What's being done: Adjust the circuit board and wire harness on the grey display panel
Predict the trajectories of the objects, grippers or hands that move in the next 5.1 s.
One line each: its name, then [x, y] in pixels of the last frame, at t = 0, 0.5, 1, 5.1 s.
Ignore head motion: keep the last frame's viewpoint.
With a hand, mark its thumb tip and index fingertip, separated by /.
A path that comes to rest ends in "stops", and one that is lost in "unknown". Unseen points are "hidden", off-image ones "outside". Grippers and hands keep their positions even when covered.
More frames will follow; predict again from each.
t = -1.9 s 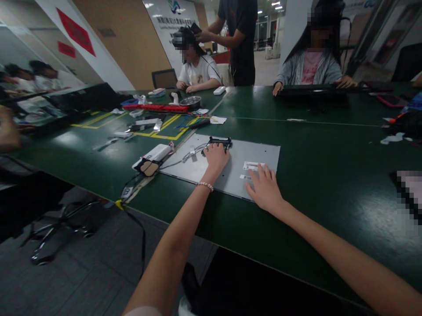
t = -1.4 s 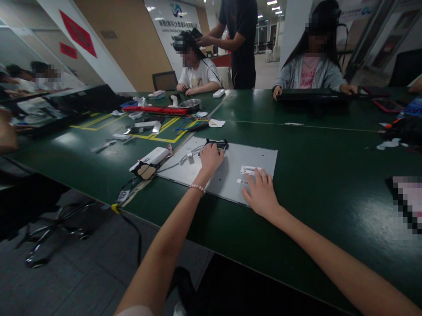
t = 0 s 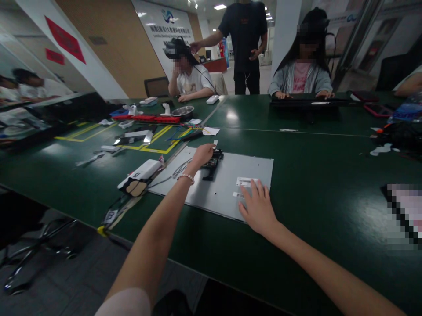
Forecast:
grey display panel: [219, 183] [219, 183] [219, 183] [287, 208]
left hand: [212, 150]/[217, 147] [215, 152]/[219, 150] [191, 159]/[191, 150] [228, 192]/[223, 178]
right hand: [240, 203]/[242, 187] [239, 203]/[242, 187] [240, 206]/[242, 189] [364, 218]/[378, 204]

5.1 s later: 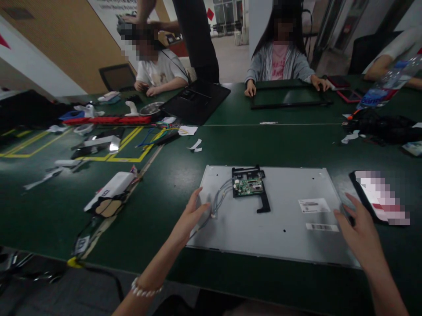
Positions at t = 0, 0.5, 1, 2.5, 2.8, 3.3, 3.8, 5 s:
circuit board in black bracket with wire harness: [249, 184] [249, 184] [252, 186] [256, 190] [261, 194] stops
left hand: [210, 203]/[204, 187] [216, 209]/[207, 190] [241, 186]/[233, 167] [247, 202]/[249, 178] [249, 207]/[253, 182] [248, 207]/[254, 183] [248, 207]/[254, 183] [200, 152]/[199, 150]
right hand: [335, 210]/[346, 194] [326, 212]/[335, 193] [286, 191]/[286, 179] [283, 188]/[283, 177] [275, 191]/[277, 173] [272, 200]/[271, 176] [272, 200]/[271, 177] [270, 201]/[268, 178]

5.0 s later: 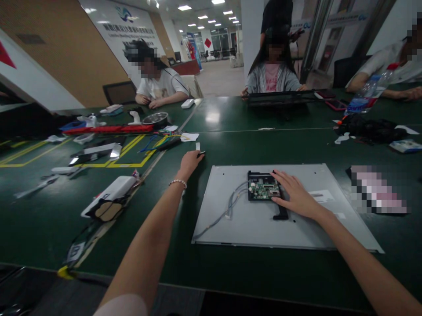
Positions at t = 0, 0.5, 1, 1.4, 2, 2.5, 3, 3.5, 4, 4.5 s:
white tape strip: [198, 147] [198, 149] [220, 167] [223, 169] [225, 171] [225, 171] [224, 175] stops
white tape strip: [202, 153] [203, 154] [217, 165] [232, 176] [236, 180] [235, 182] [235, 183] [229, 182] [275, 168] [269, 175]
left hand: [203, 155]/[202, 154] [199, 156]/[199, 158] [222, 175]/[223, 177] [231, 180]/[232, 185] [236, 184]/[237, 177] [249, 194]/[250, 177] [229, 183]/[230, 179] [228, 178]/[229, 180] [245, 188]/[247, 174] [262, 208]/[264, 185]
right hand: [275, 197]/[271, 174] [274, 199]/[267, 183] [277, 201]/[271, 186] [279, 201]/[272, 188] [281, 202]/[274, 190] [282, 203]/[275, 191] [255, 190]/[250, 184] [234, 182]/[235, 185] [273, 168]/[272, 168] [273, 177]/[270, 177]

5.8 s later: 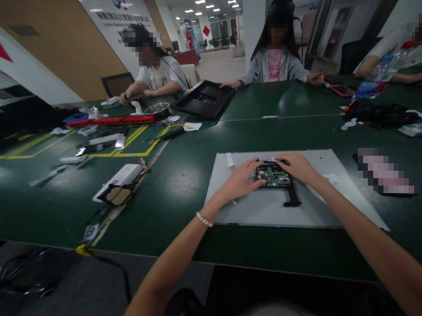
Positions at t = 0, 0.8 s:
left hand: [262, 179]/[264, 163] [226, 161]/[233, 155]

